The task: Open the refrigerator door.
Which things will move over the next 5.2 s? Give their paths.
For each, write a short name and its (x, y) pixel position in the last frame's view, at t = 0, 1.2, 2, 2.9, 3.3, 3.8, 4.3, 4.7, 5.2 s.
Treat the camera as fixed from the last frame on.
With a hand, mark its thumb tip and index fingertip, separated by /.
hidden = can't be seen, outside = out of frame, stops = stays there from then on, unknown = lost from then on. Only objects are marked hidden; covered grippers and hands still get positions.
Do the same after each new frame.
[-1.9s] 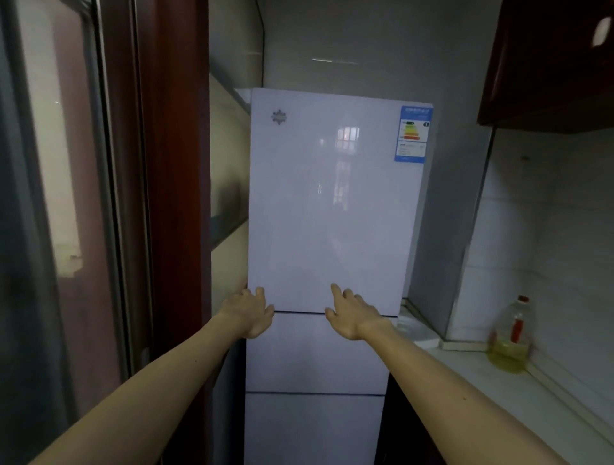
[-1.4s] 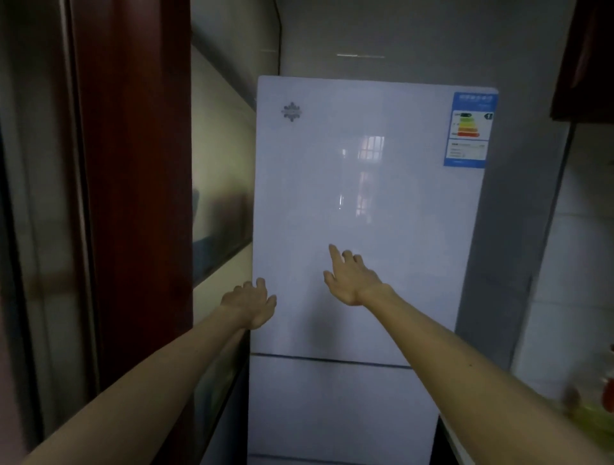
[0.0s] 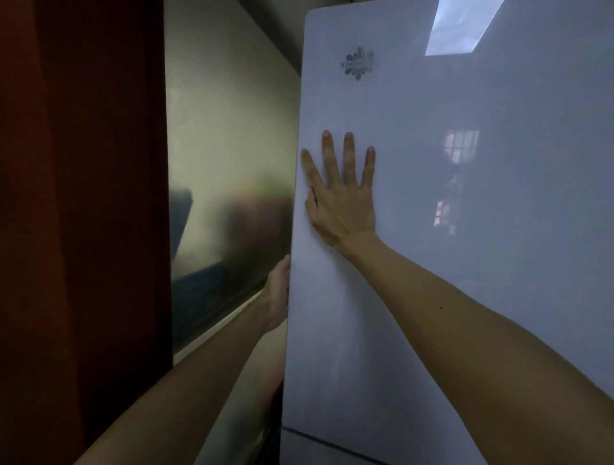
white upper refrigerator door: (459, 233) (498, 231) (596, 268) outside hidden hidden hidden outside outside
left hand: (293, 258)/(317, 265) (278, 270)/(306, 279) (235, 377)/(290, 379) unknown
right hand: (313, 189)/(311, 147) (306, 193)/(302, 138) (304, 203)/(365, 37) unknown

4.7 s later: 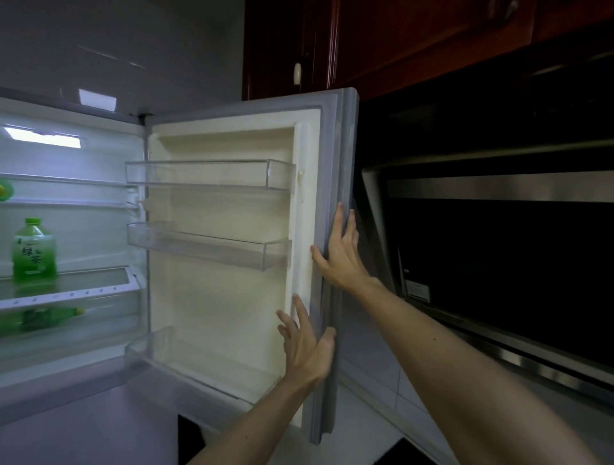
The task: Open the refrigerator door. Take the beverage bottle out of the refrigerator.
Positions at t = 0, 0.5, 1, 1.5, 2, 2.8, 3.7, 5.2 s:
left hand: (328, 325)/(292, 293) (317, 325)/(287, 291) (250, 326)/(225, 302) (59, 371)/(39, 347) outside outside outside (30, 266)/(11, 268)
right hand: (311, 245)/(341, 202) (312, 244)/(342, 203) (284, 294)/(298, 254) (147, 347)/(155, 316) outside/(18, 334) (12, 336)/(38, 311) (60, 285)/(72, 271) (10, 241)/(37, 226)

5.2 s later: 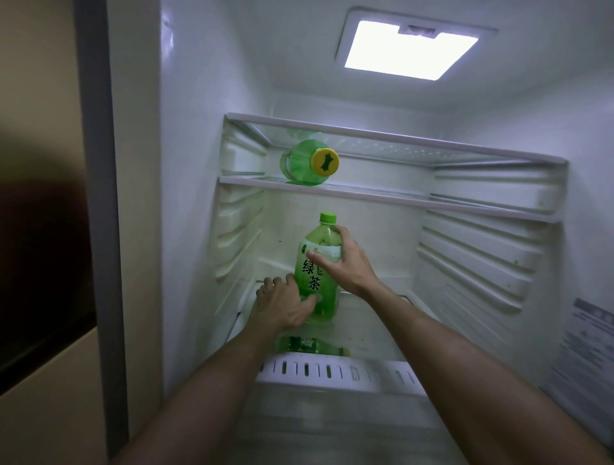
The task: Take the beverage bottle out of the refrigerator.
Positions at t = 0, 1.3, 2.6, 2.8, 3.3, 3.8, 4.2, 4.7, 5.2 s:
large green tea bottle: (319, 270) (393, 453) hidden hidden hidden hidden hidden hidden hidden
green bottle cap: (328, 219) (461, 303) hidden hidden hidden hidden hidden hidden hidden
left hand: (316, 293)/(292, 285) (314, 436)/outside unknown
right hand: (304, 253)/(329, 228) (352, 357)/(393, 283) unknown

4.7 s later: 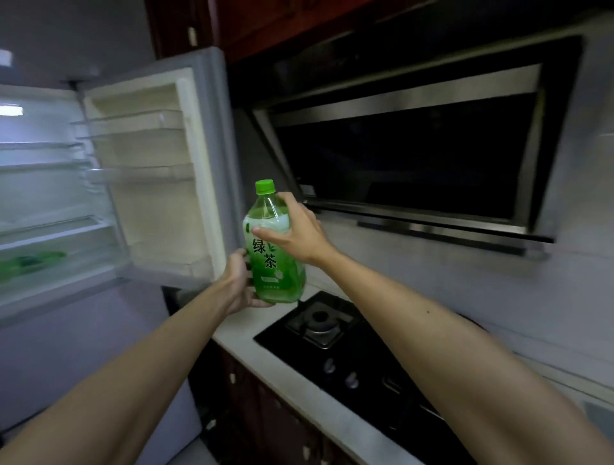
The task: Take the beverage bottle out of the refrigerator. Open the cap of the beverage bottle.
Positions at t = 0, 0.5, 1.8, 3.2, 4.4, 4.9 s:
large green tea bottle: (274, 246) (489, 267) outside outside outside outside
green bottle cap: (265, 187) (493, 194) outside outside hidden hidden
left hand: (248, 254)/(270, 264) (444, 270)/(468, 288) outside outside outside outside
right hand: (251, 228)/(272, 200) (478, 244)/(494, 210) outside outside outside outside

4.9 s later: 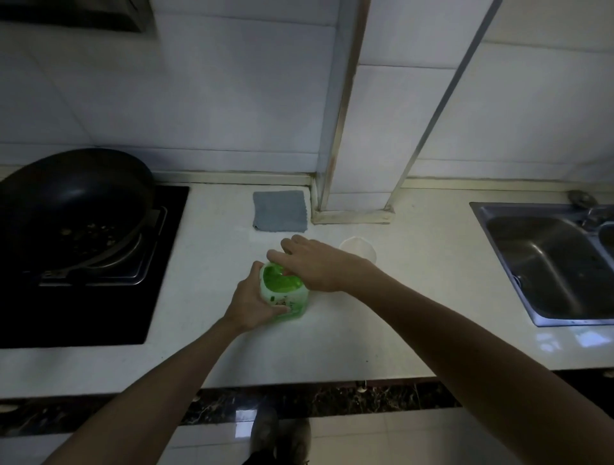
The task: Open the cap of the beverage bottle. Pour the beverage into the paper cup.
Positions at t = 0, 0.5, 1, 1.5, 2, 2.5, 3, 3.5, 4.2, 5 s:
large green tea bottle: (285, 290) (281, 289) (281, 290) (281, 288) (282, 288) (287, 287) (288, 291) (287, 289) (286, 290) (307, 272)
green bottle cap: hidden hidden (282, 260) (281, 259) (279, 260) (343, 310) (373, 318) (382, 315) stops
left hand: (292, 311)/(273, 275) (292, 310)/(274, 275) (290, 309)/(274, 275) (289, 309)/(273, 276) (289, 310)/(272, 275) (297, 310)/(276, 277) (296, 313)/(278, 279) (298, 312)/(278, 278) (295, 314)/(277, 277) (323, 299)/(297, 262)
right hand: (288, 272)/(272, 255) (261, 257)/(267, 244) (257, 266)/(268, 235) (270, 262)/(273, 248) (300, 282)/(271, 265) (341, 319)/(346, 310) (370, 325)/(371, 306) (381, 321)/(381, 300) (339, 281)/(358, 247) (357, 269)/(373, 232)

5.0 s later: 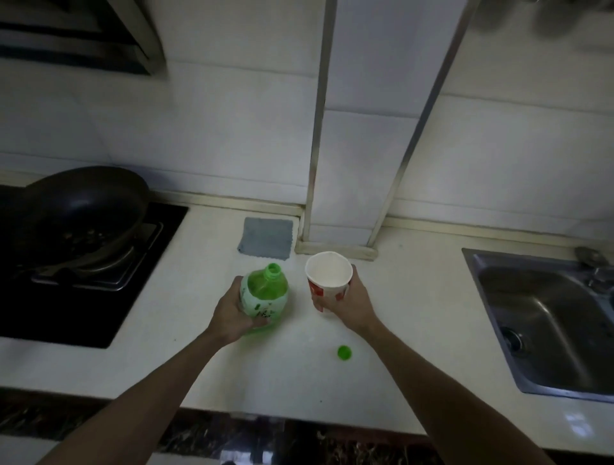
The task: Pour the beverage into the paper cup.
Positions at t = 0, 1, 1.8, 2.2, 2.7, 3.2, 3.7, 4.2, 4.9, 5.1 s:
large green tea bottle: (264, 297) (248, 206) (248, 207) (247, 205) (247, 201) (246, 202) (250, 204) (241, 229) (241, 270) (237, 278)
red and white paper cup: (328, 279) (321, 239) (323, 246) (324, 253) (327, 254) (324, 257) (332, 258) (349, 253) (342, 267) (338, 272)
left hand: (273, 325)/(257, 286) (243, 233)/(251, 192) (237, 228)/(258, 188) (235, 225)/(261, 181) (234, 220)/(262, 180) (230, 221)/(260, 181) (235, 221)/(263, 182) (240, 251)/(253, 208) (240, 297)/(243, 253) (234, 305)/(236, 260)
right hand: (314, 301)/(336, 266) (306, 263)/(324, 221) (310, 268)/(327, 227) (311, 275)/(328, 233) (312, 275)/(331, 233) (311, 277)/(328, 236) (317, 280)/(336, 237) (332, 272)/(353, 237) (325, 287)/(347, 252) (323, 293)/(342, 259)

